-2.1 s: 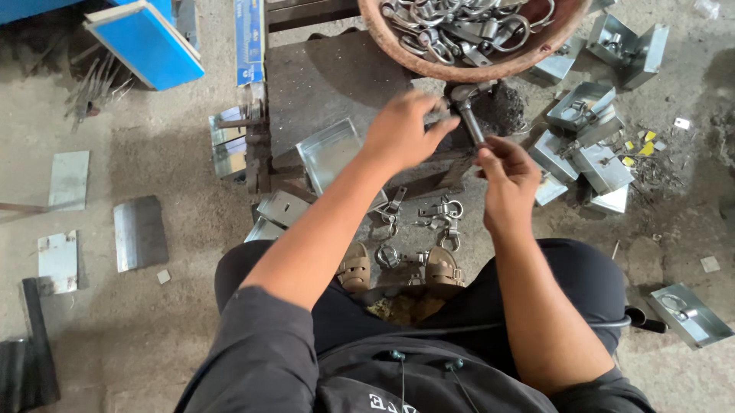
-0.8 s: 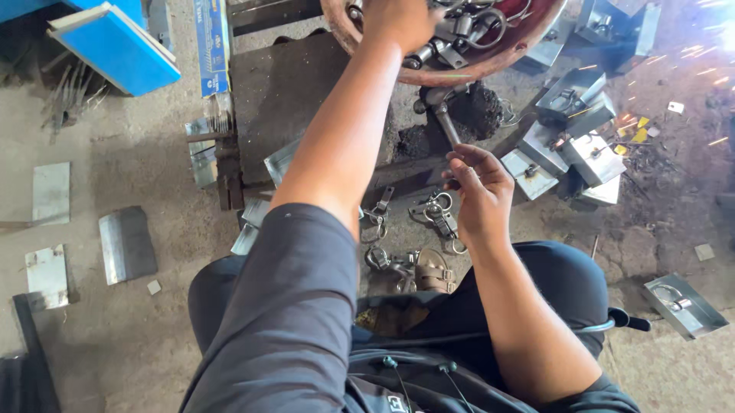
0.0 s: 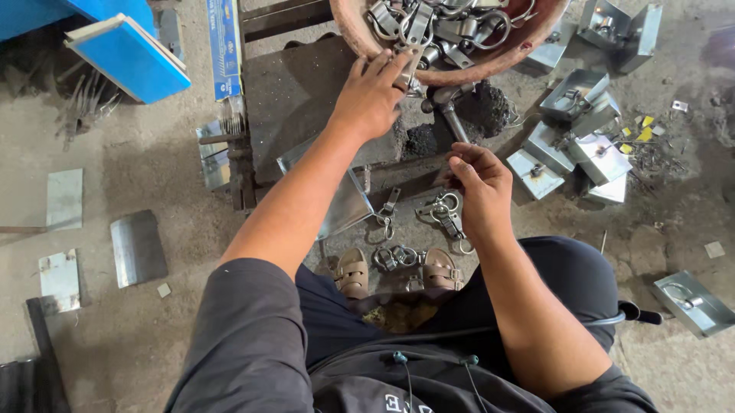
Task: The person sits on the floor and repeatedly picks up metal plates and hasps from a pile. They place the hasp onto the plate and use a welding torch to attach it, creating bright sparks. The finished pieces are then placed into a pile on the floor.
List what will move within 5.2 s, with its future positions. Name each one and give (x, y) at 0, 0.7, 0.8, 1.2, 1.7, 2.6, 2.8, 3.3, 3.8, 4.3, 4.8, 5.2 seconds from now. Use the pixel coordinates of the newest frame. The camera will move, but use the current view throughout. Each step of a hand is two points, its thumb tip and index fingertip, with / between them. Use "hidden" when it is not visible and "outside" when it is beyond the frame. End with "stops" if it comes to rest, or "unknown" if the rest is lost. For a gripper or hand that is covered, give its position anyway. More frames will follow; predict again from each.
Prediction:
ball-peen hammer: (454, 124) (454, 124) (454, 124) (454, 124) (472, 104) (607, 223) (379, 186) (409, 143) (409, 149) (424, 142) (437, 139) (442, 137)
slotted metal tray plate: (341, 201) (341, 201) (341, 201) (341, 201) (341, 201) (341, 201) (341, 201) (327, 175) (333, 170) (337, 149) (311, 148) (306, 140)
metal hasp with ring: (408, 76) (402, 183) (396, 185) (346, 149) (321, 145) (329, 136) (317, 129) (328, 135) (326, 136) (335, 138) (313, 133) (337, 143)
left hand: (399, 114)/(403, 92) (411, 222)/(405, 181) (403, 223)/(394, 190) (322, 147)/(341, 143) (306, 120)/(304, 115) (314, 116)/(313, 114) (306, 108)/(308, 106) (315, 119)/(314, 115) (313, 120)/(314, 119) (325, 129)/(316, 121) (304, 124)/(291, 115) (299, 118)/(290, 118)
right hand: (455, 161)/(454, 149) (414, 182)/(411, 166) (416, 188)/(417, 165) (420, 166)/(425, 146) (489, 151)/(499, 119) (491, 190)/(500, 172) (420, 228)/(424, 199) (432, 202)/(436, 177) (437, 202)/(446, 175) (452, 195)/(456, 188) (465, 176)/(475, 161) (465, 182)/(470, 171)

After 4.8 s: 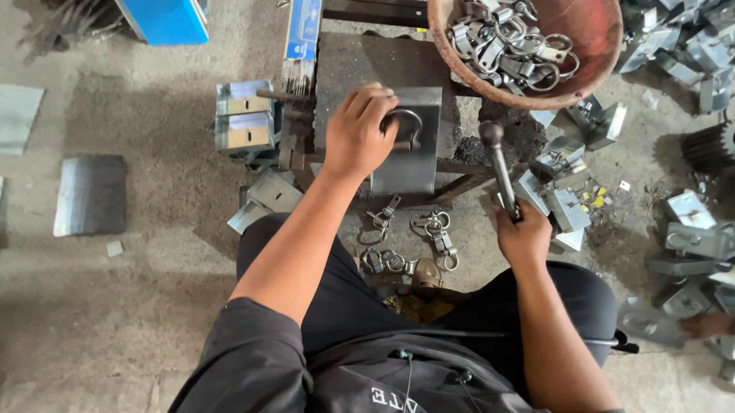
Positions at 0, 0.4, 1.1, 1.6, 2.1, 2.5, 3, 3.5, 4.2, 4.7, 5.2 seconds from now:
ball-peen hammer: (501, 170) (524, 166) (499, 160) (539, 168) (538, 177) stops
slotted metal tray plate: (407, 142) (397, 133) (400, 133) (399, 126) stops
metal hasp with ring: (403, 130) (423, 143) (435, 121) (404, 124) (388, 112) (400, 105) (402, 113) (402, 116) (406, 117) hidden hidden
welding electrode holder with cable: (626, 343) (626, 343) (626, 343) (626, 343) (626, 343) (607, 338) (653, 200) (498, 178) (484, 181) stops
left hand: (395, 119)/(392, 107) (385, 113)/(385, 110) (379, 115)/(375, 123) (393, 168)/(388, 143) (386, 99)/(385, 96) (393, 101)/(390, 93) (392, 108)/(391, 100) (392, 113)/(388, 106) (391, 113)/(387, 106) stops
right hand: (500, 208)/(510, 198) (503, 213)/(506, 206) (481, 204)/(489, 191) (522, 208)/(528, 187) (645, 273)/(668, 274) (598, 312)/(580, 307) (668, 212)/(630, 187) (449, 205)/(482, 183) (432, 205)/(469, 178) (432, 205)/(465, 177) (429, 206)/(462, 178)

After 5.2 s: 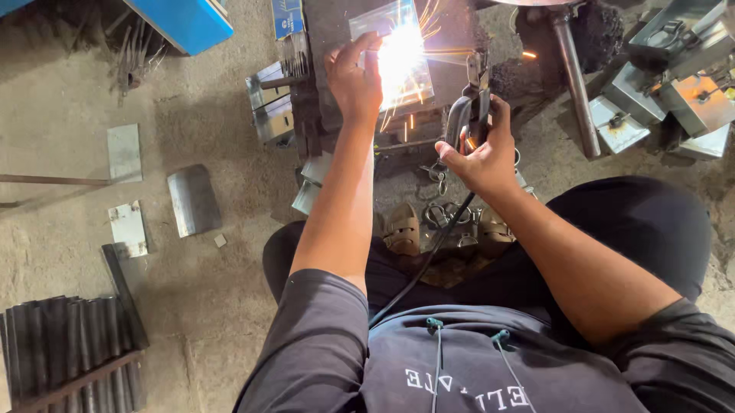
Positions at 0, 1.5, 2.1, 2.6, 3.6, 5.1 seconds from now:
slotted metal tray plate: (395, 57) (395, 57) (395, 57) (395, 57) (379, 59) (383, 83)
welding electrode holder with cable: (474, 108) (477, 103) (528, 92) (558, 95) (607, 122) (468, 137)
left hand: (375, 46)/(373, 37) (373, 53)/(371, 45) (366, 46)/(364, 36) (433, 97)/(356, 81) (335, 117)/(383, 100) (355, 133)/(332, 58)
right hand: (442, 145)/(478, 100) (446, 140)/(475, 101) (472, 129)/(526, 89) (512, 114)/(574, 52) (578, 109)/(597, 56) (500, 112)/(497, 88)

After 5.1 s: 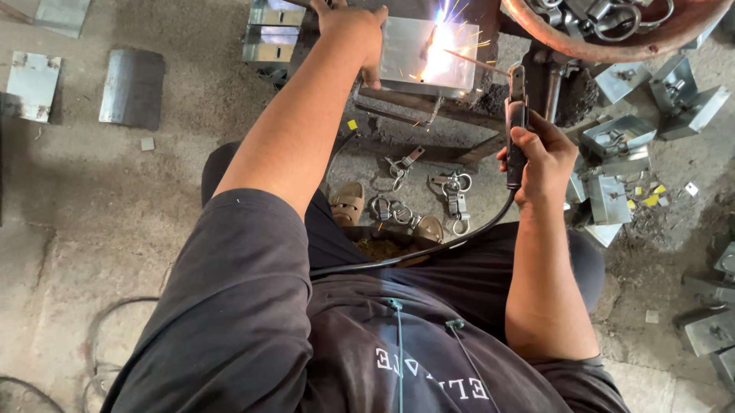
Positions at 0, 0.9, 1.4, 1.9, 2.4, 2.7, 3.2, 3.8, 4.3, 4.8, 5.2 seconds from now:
slotted metal tray plate: (425, 55) (430, 54) (439, 61) (439, 61) (439, 61) (439, 61) (439, 61) (439, 61) (439, 61) (437, 57) (446, 44)
welding electrode holder with cable: (517, 124) (523, 116) (591, 96) (333, 121) (288, 105) (283, 106) (285, 103) (287, 104) (341, 100) (666, 248) (638, 353)
left hand: (371, 90)/(383, 6) (373, 88)/(382, 8) (406, 112)/(401, 49) (430, 200)/(439, 195) (422, 212)/(436, 187) (425, 215)/(439, 186) (427, 210)/(435, 190) (430, 212)/(442, 201) (420, 206)/(422, 187) (394, 95)/(393, 1) (402, 82)/outside
right hand: (518, 130)/(521, 110) (513, 134)/(523, 108) (564, 132)/(582, 84) (412, 184)/(414, 148) (408, 174)/(410, 136) (406, 170)/(409, 134) (407, 169)/(410, 135) (408, 169)/(410, 133) (449, 151)/(466, 110) (716, 278)/(667, 249) (597, 330)/(561, 333)

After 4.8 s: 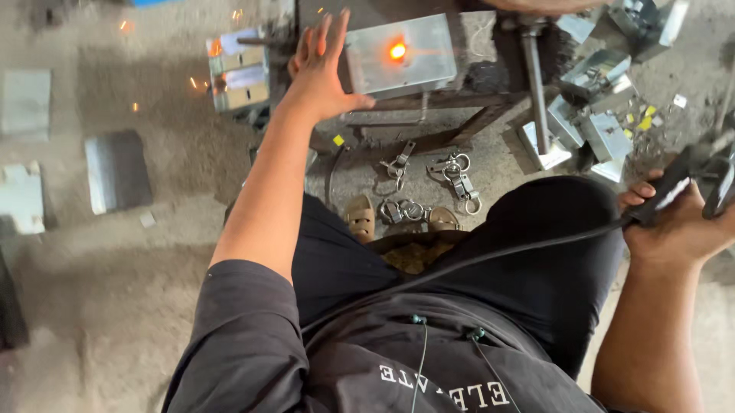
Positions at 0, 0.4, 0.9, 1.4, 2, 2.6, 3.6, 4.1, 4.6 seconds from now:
slotted metal tray plate: (400, 55) (410, 43) (731, 167) outside hidden hidden hidden hidden hidden
metal hasp with ring: (396, 52) (414, 40) (731, 174) outside hidden hidden hidden hidden hidden
welding electrode holder with cable: (683, 181) (621, 270) (657, 265) stops
slotted metal tray plate: (259, 182) (259, 182) (259, 182) (259, 182) (259, 182) (259, 182) (320, 94) (462, 101) (437, 72)
left hand: (368, 103)/(342, 15) (377, 91)/(381, 2) (674, 211)/outside (352, 170)/(356, 126) (318, 218)/(305, 212) (321, 231)/(311, 224) (241, 88)/(231, 71) (328, 79)/(325, 79) (420, 27)/(417, 28)
right hand: (726, 187)/(671, 173) (624, 266)/(591, 279) (616, 288)/(601, 293) (675, 259)/(667, 259) (553, 192)/(556, 189) (534, 194)/(537, 187) (470, 150)/(472, 116) (477, 126)/(491, 99) (427, 133)/(420, 113)

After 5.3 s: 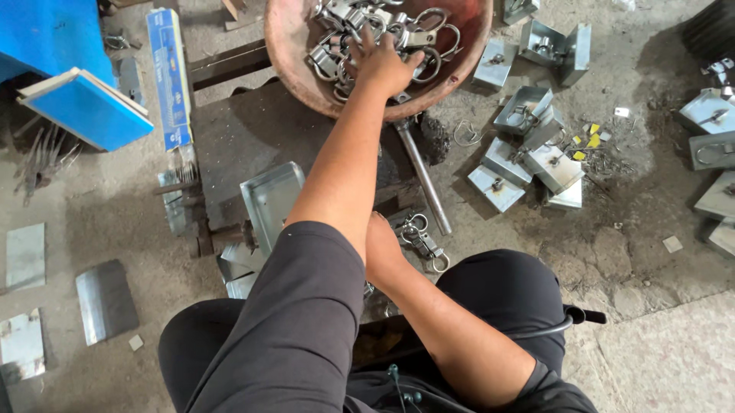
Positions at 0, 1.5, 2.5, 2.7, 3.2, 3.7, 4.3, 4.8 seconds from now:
ball-peen hammer: (417, 163) (355, 182) (335, 249) (396, 360) (358, 189) (400, 170) (398, 205) (398, 205)
welding electrode holder with cable: (586, 315) (586, 315) (586, 315) (586, 315) (586, 315) (586, 315) (586, 315) (605, 286)
slotted metal tray plate: (273, 204) (273, 204) (273, 204) (273, 204) (289, 220) (267, 193) stops
metal hasp with ring: hidden (275, 193) (285, 183) (290, 178) (279, 203) (262, 176) (275, 176) (277, 170)
left hand: (418, 59)/(388, 33) (265, 175)/(262, 175) (272, 169)/(267, 165) (271, 168)/(264, 161) (262, 187)/(250, 180) (294, 236)/(278, 224) (276, 170)/(270, 170) (269, 169)/(266, 162)
right hand: (327, 239)/(333, 221) (379, 226)/(384, 211) (381, 304)/(381, 277) (393, 322)/(394, 295) (405, 222)/(414, 204) (432, 205)/(436, 179) (591, 269)/(624, 264) (613, 264)/(615, 249)

